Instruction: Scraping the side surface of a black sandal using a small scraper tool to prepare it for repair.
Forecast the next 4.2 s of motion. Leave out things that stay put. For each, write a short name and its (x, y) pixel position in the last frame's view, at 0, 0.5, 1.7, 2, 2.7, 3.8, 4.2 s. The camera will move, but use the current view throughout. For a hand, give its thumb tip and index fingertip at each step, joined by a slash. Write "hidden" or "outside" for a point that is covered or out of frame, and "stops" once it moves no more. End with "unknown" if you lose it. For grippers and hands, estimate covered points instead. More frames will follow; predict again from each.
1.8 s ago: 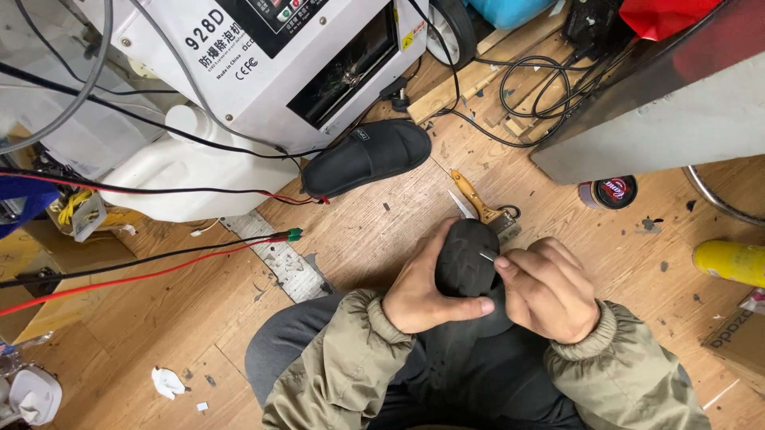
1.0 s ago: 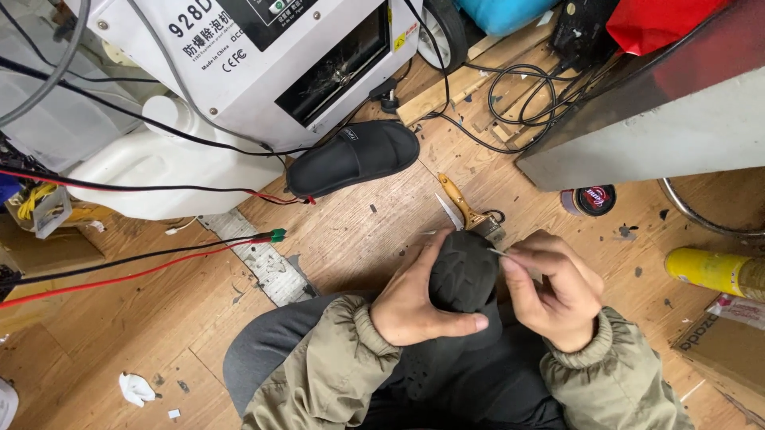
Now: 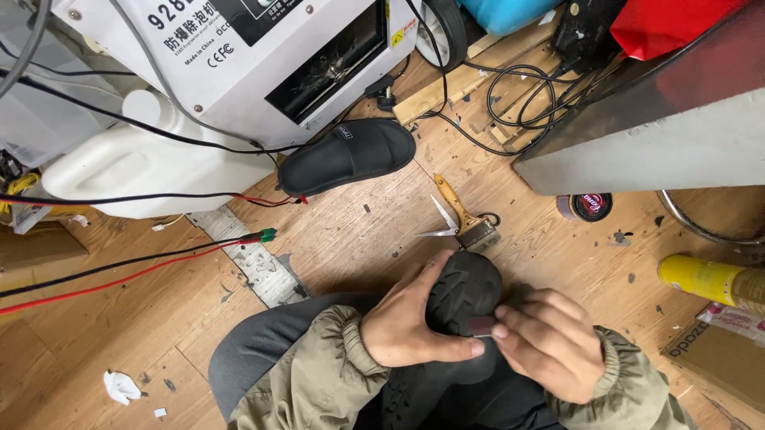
black slide sandal: (452, 320) (454, 325) (460, 325) (468, 335) (470, 339) (435, 286) (431, 283)
small metal scraper blade: (483, 326) (494, 302) (500, 301) (500, 264) (512, 270) (476, 336) (484, 323)
left hand: (471, 347)/(450, 250) (478, 358)/(453, 251) (479, 354)/(453, 246) (486, 370)/(464, 256) (488, 375)/(470, 261) (483, 310)/(409, 251) (439, 312)/(415, 278)
right hand: (498, 322)/(508, 324) (502, 313)/(506, 305) (513, 302)/(520, 300) (512, 273)/(516, 270) (512, 281)/(512, 275) (477, 329)/(475, 331) (489, 313)/(485, 315)

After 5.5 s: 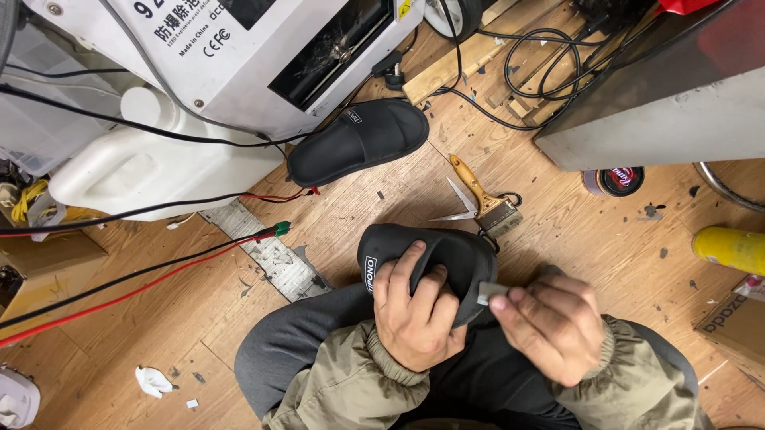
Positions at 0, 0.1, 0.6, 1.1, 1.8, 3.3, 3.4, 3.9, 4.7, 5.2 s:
black slide sandal: (440, 260) (440, 260) (446, 262) (447, 264) (448, 264) (434, 282) (434, 280) (432, 282) (442, 271) (442, 272)
small metal scraper blade: (491, 293) (492, 291) (501, 298) (501, 281) (498, 286) (454, 328) (451, 330) (450, 307) (451, 304) (457, 293)
left hand: (469, 293)/(449, 292) (468, 293)/(448, 294) (474, 304)/(450, 306) (473, 305)/(451, 308) (473, 307)/(451, 315) (443, 331)/(435, 324) (441, 328)/(433, 321) (440, 325)/(438, 318) (442, 329)/(437, 322) (442, 327)/(436, 324)
right hand: (492, 292)/(498, 297) (495, 291)/(501, 296) (505, 292)/(512, 296) (503, 290)/(514, 287) (501, 293)/(510, 289) (457, 332)/(461, 332) (457, 329)/(461, 330) (456, 311)/(457, 308) (458, 308)/(460, 301) (462, 298)/(464, 290)

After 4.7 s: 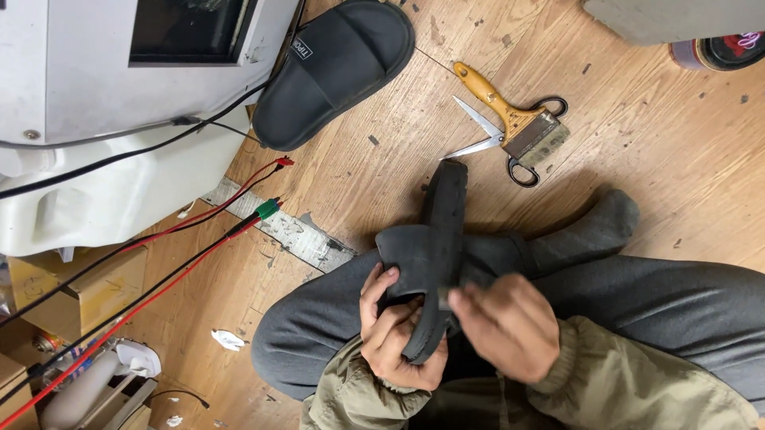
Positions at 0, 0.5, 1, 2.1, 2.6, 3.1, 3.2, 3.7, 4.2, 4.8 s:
black slide sandal: (433, 256) (432, 256) (433, 265) outside outside (439, 390) (451, 390) (489, 354) (486, 334) (497, 339)
small metal scraper blade: (446, 296) (454, 279) (455, 266) (537, 417) (538, 303) (534, 354) (567, 315) (566, 396) (605, 268) (637, 259)
left hand: (438, 325)/(429, 320) (438, 324)/(429, 323) (436, 332)/(430, 329) outside outside outside outside outside outside outside
right hand: (458, 296)/(454, 294) (464, 282)/(460, 277) (468, 273)/(462, 263) (607, 378)/outside (585, 314)/(570, 353) (555, 335)/(555, 360) (576, 305)/(587, 336) (591, 383)/(605, 399) (614, 271)/(635, 298) (639, 235)/(669, 268)

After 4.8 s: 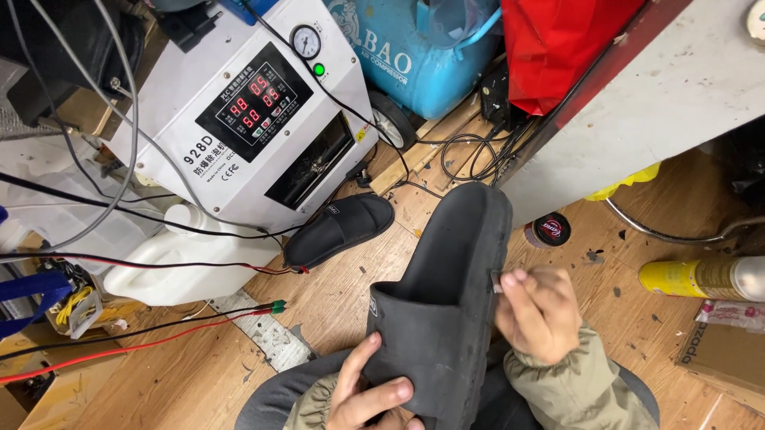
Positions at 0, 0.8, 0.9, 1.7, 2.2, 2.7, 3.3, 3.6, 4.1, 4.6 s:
black slide sandal: (442, 317) (447, 319) (442, 314) (446, 319) (443, 315) (450, 325) (458, 308) (473, 276) (453, 256) (430, 269)
small metal scraper blade: (497, 282) (528, 282) (509, 319) (546, 231) (497, 302) (541, 231) (577, 245) (589, 264) (491, 273) (522, 270)
left hand: (416, 410)/(417, 416) (410, 406)/(404, 391) (408, 402)/(400, 388) (405, 404)/(388, 364) (413, 409)/(399, 384) (406, 416)/(398, 401) (435, 406)/(439, 392) (418, 360)/(406, 296) (408, 313)/(388, 289) (340, 323)/(399, 283)
right hand: (500, 278)/(502, 276) (536, 278)/(539, 276) (512, 306)/(519, 309) (547, 245)/(550, 234) (494, 309)/(509, 315) (539, 233)/(551, 240) (570, 260)/(570, 251) (573, 271)/(568, 269) (489, 275)/(485, 265) (513, 279)/(504, 282)

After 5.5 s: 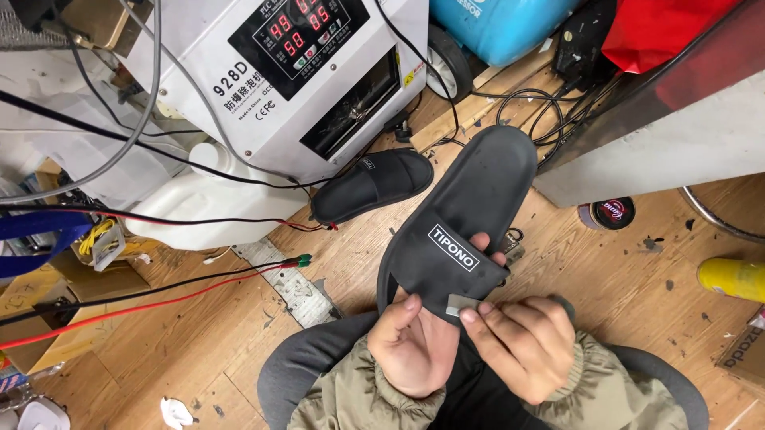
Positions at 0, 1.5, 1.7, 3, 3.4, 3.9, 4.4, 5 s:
small metal scraper blade: (461, 307) (496, 281) (503, 287) (503, 272) (501, 270) (503, 265) (509, 263) (497, 275)
left hand: (416, 302)/(449, 236) (369, 268)/(438, 225) (375, 271)/(440, 228) (410, 291)/(449, 236) stops
right hand: (473, 314)/(471, 313) (501, 284)/(514, 286) (505, 287)/(521, 282) (511, 269)/(519, 276) (508, 268)/(516, 274) (513, 266)/(522, 273) (511, 266)/(520, 274) (506, 267)/(515, 274)

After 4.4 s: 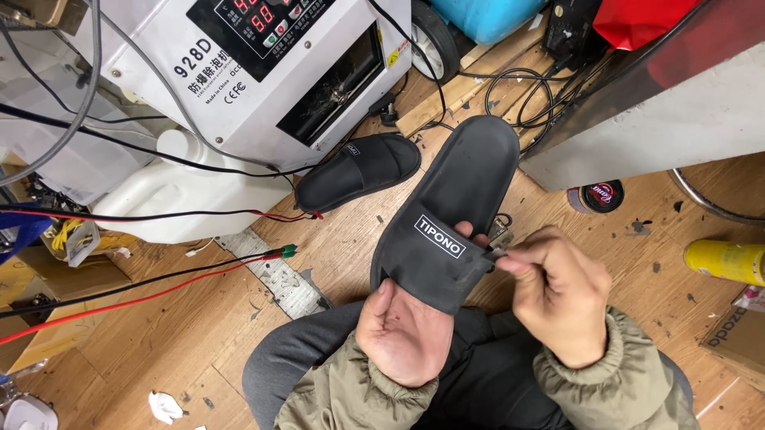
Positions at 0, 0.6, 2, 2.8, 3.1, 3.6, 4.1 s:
small metal scraper blade: (497, 253) (485, 266) (480, 265) (489, 254) (479, 265) (474, 266) (474, 268)

